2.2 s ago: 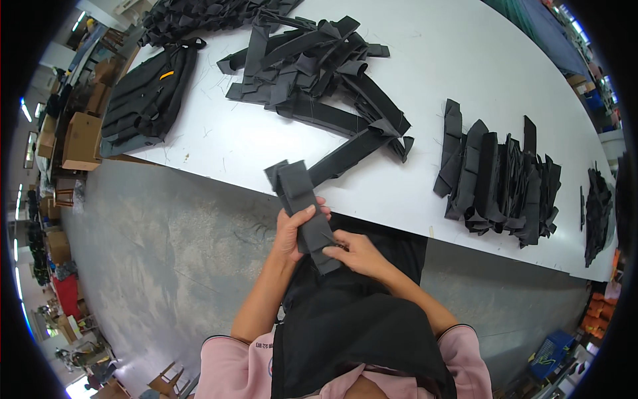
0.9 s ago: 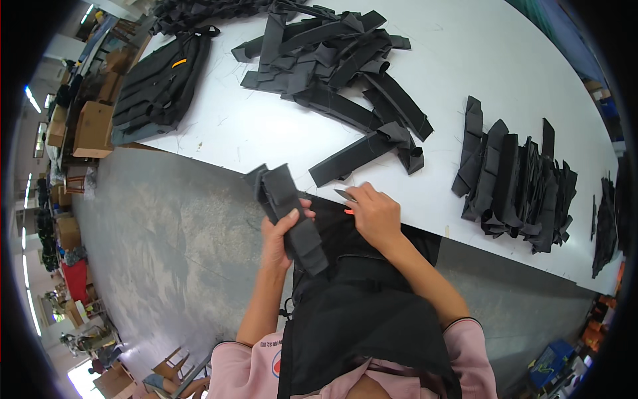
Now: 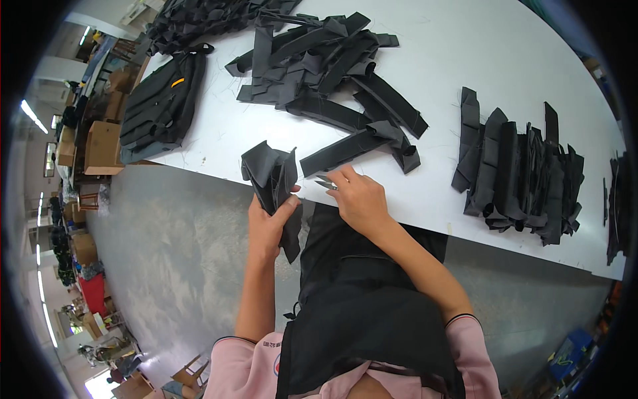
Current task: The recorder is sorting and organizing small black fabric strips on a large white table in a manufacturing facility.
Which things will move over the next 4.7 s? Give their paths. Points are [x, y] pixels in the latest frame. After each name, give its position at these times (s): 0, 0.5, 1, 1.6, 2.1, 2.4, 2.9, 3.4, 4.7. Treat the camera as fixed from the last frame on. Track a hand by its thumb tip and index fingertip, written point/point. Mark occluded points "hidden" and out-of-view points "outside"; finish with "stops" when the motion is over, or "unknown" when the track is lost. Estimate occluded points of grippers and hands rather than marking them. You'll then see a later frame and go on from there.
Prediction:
thread snips with orange cord: [328, 184] [342, 193] [376, 225] [325, 199] [327, 195] [299, 192] [367, 234] [400, 185] [413, 179]
bundle of black fabric strips: [275, 190] [273, 181] [347, 155] [291, 219] [281, 226] [278, 229] [295, 222] [282, 198] [374, 192]
black fabric strip: [395, 104] [395, 104] [395, 104] [395, 104] [395, 104] [395, 104] [395, 104] [374, 165] hidden
left hand: [294, 199]/[287, 184] [296, 191]/[285, 176] [350, 179]/[339, 152] [288, 215]/[300, 203] [275, 223]/[291, 208] [271, 228]/[288, 210] [302, 222]/[303, 206] [279, 201]/[291, 176] [360, 221]/[361, 176]
right hand: [332, 191]/[332, 177] [343, 201]/[345, 190] [369, 230]/[376, 217] [332, 205]/[331, 195] [331, 201]/[329, 191] [313, 197]/[308, 191] [359, 237]/[363, 231] [389, 193]/[380, 180] [402, 195]/[391, 191]

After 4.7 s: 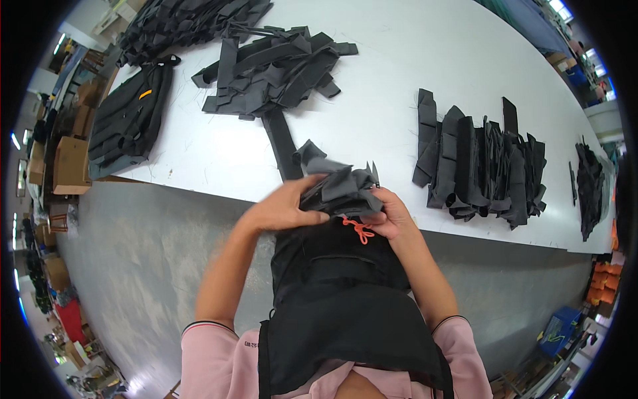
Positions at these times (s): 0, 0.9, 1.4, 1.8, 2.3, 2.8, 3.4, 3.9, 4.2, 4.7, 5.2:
thread snips with orange cord: [374, 177] [305, 202] [295, 201] [290, 201] [340, 184] [369, 156] [332, 222] [292, 227] [292, 218] [283, 210] [319, 196]
bundle of black fabric strips: [337, 192] [259, 220] [249, 226] [229, 232] [259, 211] [256, 210] [291, 229] [267, 244] [263, 245] [261, 246] [272, 164]
black fabric strip: [311, 156] [311, 156] [311, 156] [311, 156] [317, 164] [348, 165] [305, 232] [272, 244] [268, 244] [265, 244] hidden
black fabric strip: [281, 143] [281, 143] [281, 143] [281, 143] [281, 143] [281, 143] [281, 143] [281, 143] [281, 143] [281, 143] [286, 164]
left hand: [326, 219]/[323, 178] [262, 215]/[265, 205] [258, 228]/[258, 215] [233, 233]/[237, 216] [262, 201]/[265, 195] [256, 198]/[259, 190] [276, 210]/[291, 205] [252, 238]/[270, 224] [247, 238]/[264, 224] [246, 240]/[262, 227] [276, 183]/[257, 163]
right hand: [364, 193]/[353, 190] [314, 208]/[310, 195] [303, 209]/[300, 200] [293, 211]/[291, 199] [330, 193]/[342, 172] [354, 164]/[358, 164] [316, 237]/[318, 233] [279, 244]/[285, 240] [298, 224]/[298, 209] [296, 219]/[288, 213] [308, 195]/[300, 201]

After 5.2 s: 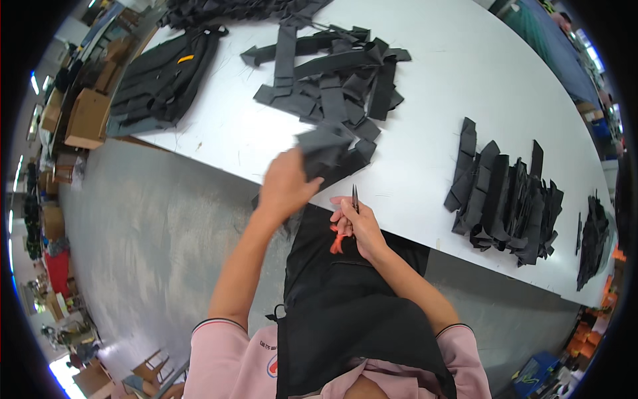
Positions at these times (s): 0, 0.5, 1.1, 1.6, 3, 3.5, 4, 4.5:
thread snips with orange cord: [355, 201] [389, 226] [330, 209] [311, 200] [397, 148] [394, 209] [318, 248] [333, 191]
bundle of black fabric strips: [314, 160] [348, 187] [282, 232] [282, 235] [266, 214] [301, 210] [301, 222] [294, 229]
black fabric strip: [344, 167] [368, 182] hidden hidden hidden hidden hidden hidden
black fabric strip: hidden [339, 126] [321, 168] [321, 168] [362, 148] [376, 185] [317, 215] [304, 228]
left hand: [314, 180]/[299, 155] [343, 218]/[331, 183] [265, 230]/[292, 215] [266, 233]/[291, 219] [247, 212]/[279, 196] [301, 211]/[310, 191] [311, 231]/[314, 212] [286, 223]/[300, 211]
right hand: [345, 199]/[333, 202] [375, 223]/[365, 225] [336, 214]/[335, 204] [318, 209]/[317, 202] [384, 155]/[380, 149] [380, 220]/[385, 193] [316, 260]/[315, 223] [338, 200]/[338, 185]

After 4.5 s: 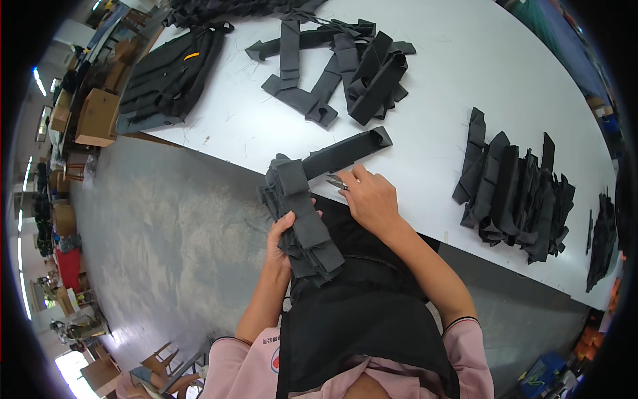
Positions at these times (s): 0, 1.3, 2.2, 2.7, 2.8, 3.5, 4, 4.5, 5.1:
thread snips with orange cord: [338, 182] [363, 230] [398, 213] [431, 210] [414, 210] [353, 178] [406, 210] [399, 203] [419, 180]
bundle of black fabric strips: [299, 219] [537, 222] [528, 208] stops
bundle of black fabric strips: [347, 152] hidden [367, 158] [368, 190] [351, 189] [326, 191] [390, 187] [383, 195] [409, 208]
black fabric strip: hidden hidden hidden [428, 135] [430, 136] [430, 136] [430, 136] [430, 136] [412, 149]
left hand: [291, 214]/[306, 202] [546, 208]/[569, 239] [362, 175]/[358, 148] [365, 196]/[365, 192] [349, 177]/[350, 181] [325, 181]/[325, 183] [391, 186]/[384, 178] [383, 197]/[382, 185] [382, 221]/[388, 210]
right hand: [343, 190]/[343, 175] [360, 239]/[368, 227] [388, 212]/[381, 215] [419, 202]/[412, 200] [399, 205]/[403, 197] [357, 196]/[354, 187] [399, 205]/[396, 205] [386, 202]/[384, 196] [412, 174]/[405, 163]

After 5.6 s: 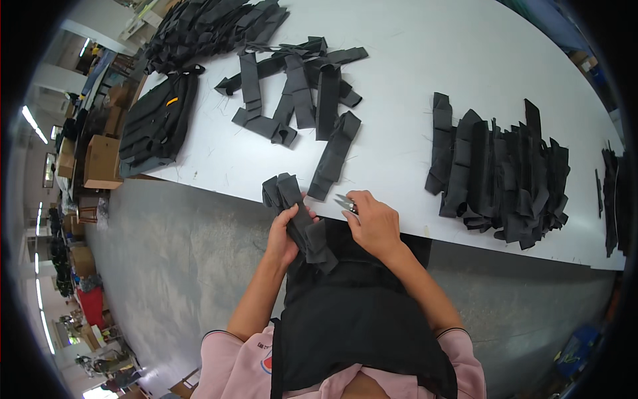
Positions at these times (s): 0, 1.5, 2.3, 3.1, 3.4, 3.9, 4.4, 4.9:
thread snips with orange cord: [348, 203] [299, 196] [356, 172] [390, 220] [393, 231] [311, 221] [278, 226] [275, 227]
bundle of black fabric strips: [298, 221] [266, 223] [336, 161] outside [259, 94] [265, 240] [258, 246] [246, 244]
black fabric strip: [334, 155] [334, 155] [349, 140] hidden hidden hidden hidden hidden
black fabric strip: hidden hidden hidden hidden [361, 73] [357, 178] stops
left hand: [294, 206]/[304, 195] [259, 211]/[270, 195] [343, 154]/[344, 157] unknown
right hand: [349, 210]/[353, 195] [308, 204]/[305, 194] [345, 174]/[348, 176] [377, 222]/[372, 218] [379, 232]/[375, 227] [315, 227]/[316, 213] [286, 230]/[282, 219] [283, 233]/[280, 223]

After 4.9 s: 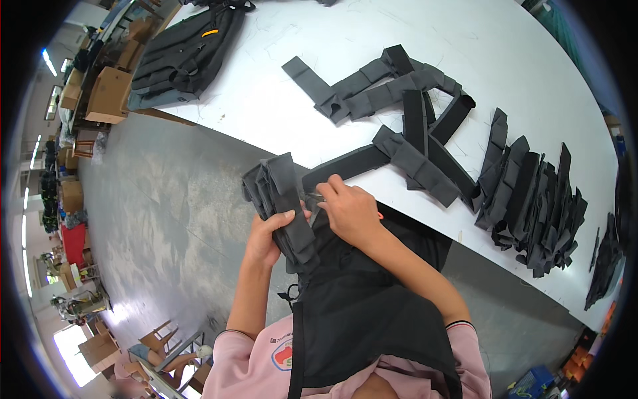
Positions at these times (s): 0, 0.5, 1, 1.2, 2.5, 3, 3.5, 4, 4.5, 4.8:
thread snips with orange cord: [316, 197] [424, 198] [440, 140] [419, 145] [357, 194] [403, 210] [408, 204] [395, 182] [381, 161] [430, 183]
bundle of black fabric strips: [281, 209] [342, 172] [339, 150] [332, 162] [311, 199] [334, 166] [349, 168] [350, 171] [351, 177] [298, 161]
black fabric strip: [345, 167] [375, 166] [356, 138] [339, 168] [318, 202] hidden hidden hidden hidden hidden
black fabric strip: [416, 166] [416, 166] [424, 128] [413, 144] [410, 165] [410, 165] [399, 171] [363, 175] [366, 179] hidden
black fabric strip: [452, 170] [452, 170] [452, 170] [452, 170] [452, 170] [452, 170] [452, 170] [452, 170] [452, 170] [436, 163]
left hand: [292, 212]/[296, 199] [358, 180]/[364, 152] [334, 178]/[353, 146] [323, 169]/[351, 149] [301, 200]/[323, 187] [347, 169]/[354, 152] [350, 161]/[372, 158] [354, 173]/[362, 154] [358, 181]/[364, 158] [275, 163]/[310, 128]
right hand: [323, 204]/[324, 193] [413, 200]/[432, 178] [444, 151]/[450, 121] [421, 153]/[425, 129] [363, 203]/[367, 191] [393, 212]/[397, 209] [393, 199]/[403, 208] [359, 202]/[357, 207] [387, 175]/[391, 166] [422, 193]/[434, 181]

